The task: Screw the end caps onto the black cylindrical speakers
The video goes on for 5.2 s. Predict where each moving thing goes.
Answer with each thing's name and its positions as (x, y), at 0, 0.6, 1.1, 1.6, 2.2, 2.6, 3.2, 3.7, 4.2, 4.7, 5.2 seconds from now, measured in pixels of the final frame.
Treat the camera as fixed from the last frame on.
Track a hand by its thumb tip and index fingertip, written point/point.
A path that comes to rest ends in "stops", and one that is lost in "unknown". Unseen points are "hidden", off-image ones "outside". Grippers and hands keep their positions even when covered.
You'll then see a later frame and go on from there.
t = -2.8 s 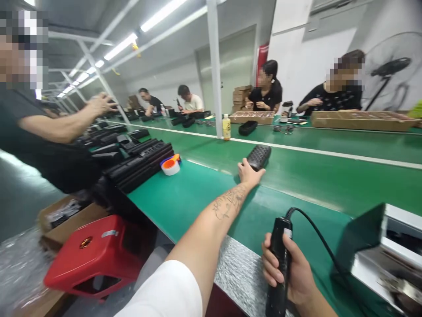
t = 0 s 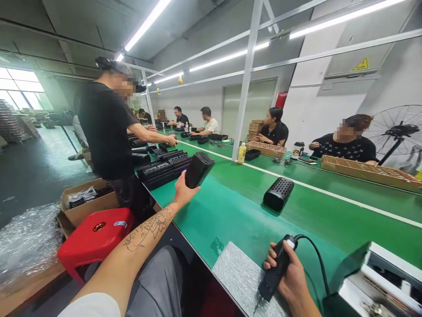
black corded electric screwdriver: (277, 269) (282, 264) (276, 269) (283, 266) (289, 261) (288, 262) (288, 260) (288, 260) (292, 262) (290, 260) (294, 261)
black speaker with white logo: (198, 170) (171, 172) stops
left hand: (198, 187)/(189, 170) (177, 185)/(163, 175) (175, 185)/(162, 178) (206, 208)/(202, 201) (209, 217)/(210, 211) (213, 232)/(216, 219) (205, 216)/(209, 213) (167, 210)/(164, 207) (206, 251)/(212, 235) (144, 230)/(141, 225) (152, 222)/(161, 225)
right hand: (280, 240)/(274, 245) (281, 243)/(278, 246) (279, 241)/(275, 245) (297, 246)/(284, 242) (302, 246)/(290, 238) (300, 243)/(290, 241) (301, 245)/(291, 242) (302, 244)/(293, 243) (305, 247)/(295, 243) (301, 245)/(292, 242) (304, 247)/(298, 246)

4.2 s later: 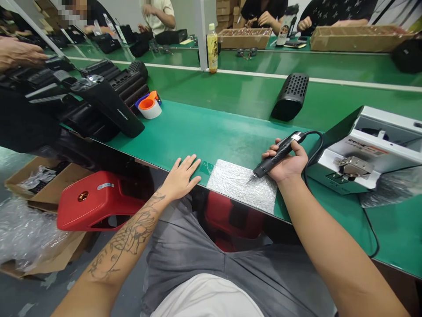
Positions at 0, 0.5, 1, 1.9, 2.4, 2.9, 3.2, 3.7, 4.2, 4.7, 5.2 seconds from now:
left hand: (198, 176)/(200, 162) (128, 184)/(122, 181) (128, 175)/(142, 173) (145, 191)/(136, 186) unknown

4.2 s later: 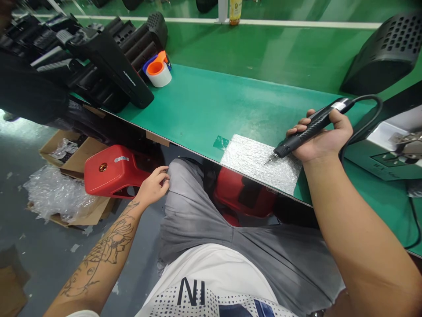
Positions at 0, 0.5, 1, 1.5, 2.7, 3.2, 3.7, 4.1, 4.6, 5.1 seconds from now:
left hand: (168, 182)/(169, 182) (169, 189)/(169, 189) (163, 183)/(168, 184) (171, 181)/(173, 183) (170, 174)/(165, 182) (175, 175)/(169, 178) (173, 177)/(169, 177) (175, 175)/(171, 177) (177, 173)/(170, 177) (180, 173)/(170, 173)

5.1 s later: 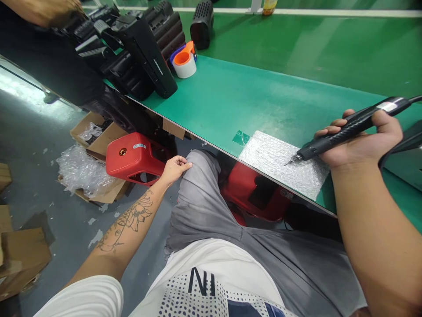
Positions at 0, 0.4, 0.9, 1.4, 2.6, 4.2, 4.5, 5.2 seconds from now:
black corded electric screwdriver: (349, 129) (349, 129) (349, 130) (350, 129) (349, 137) (334, 143) (371, 141) hidden
black perforated cylindrical speaker: (202, 25) (202, 25) (202, 25) (202, 25) (202, 25) hidden (276, 72) (315, 145)
left hand: (195, 164)/(184, 164) (194, 168)/(184, 165) (192, 167)/(184, 165) (191, 160)/(183, 166) (189, 135)/(187, 143) unknown
right hand: (374, 114)/(353, 110) (372, 117)/(354, 109) (374, 113)/(354, 111) (376, 113)/(355, 110) (374, 127)/(392, 127) (372, 119)/(349, 118) outside/(391, 106) unknown

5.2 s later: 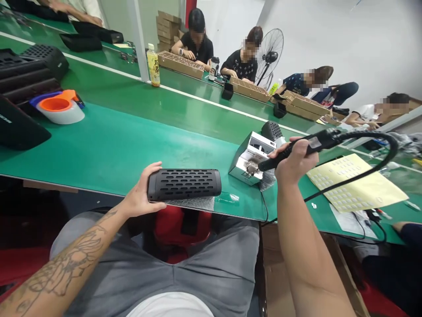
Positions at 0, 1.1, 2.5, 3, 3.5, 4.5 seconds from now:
black corded electric screwdriver: (300, 150) (260, 167) (247, 165) (282, 153) (281, 163) (208, 165)
left hand: (167, 203)/(160, 167) (170, 199)/(163, 165) (171, 200)/(162, 165) (173, 199)/(162, 163) stops
right hand: (307, 136)/(289, 142) (264, 166)/(241, 160) (251, 163)/(233, 165) (289, 135)/(276, 148) (296, 144)/(270, 150) (195, 158)/(201, 163)

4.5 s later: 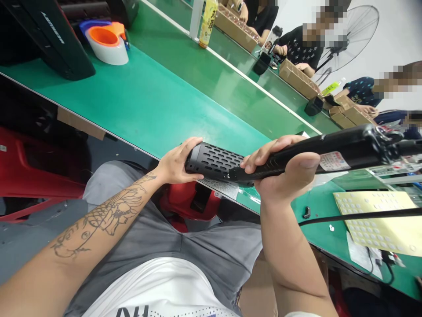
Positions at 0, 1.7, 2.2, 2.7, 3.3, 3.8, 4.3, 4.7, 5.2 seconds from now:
black corded electric screwdriver: (307, 158) hidden (263, 121) (261, 123) (375, 140) (372, 168) (349, 166) (384, 186) (347, 184)
black perforated cylindrical speaker: (220, 164) (221, 165) (215, 164) (214, 165) (226, 172) (232, 183) (222, 170) stops
left hand: (201, 176)/(203, 138) (201, 176)/(202, 140) (205, 178)/(204, 139) (205, 178)/(205, 142) (211, 211)/(215, 196) (225, 195)/(257, 188) (236, 171)/(232, 152) (234, 157)/(230, 145) (235, 156)/(231, 143)

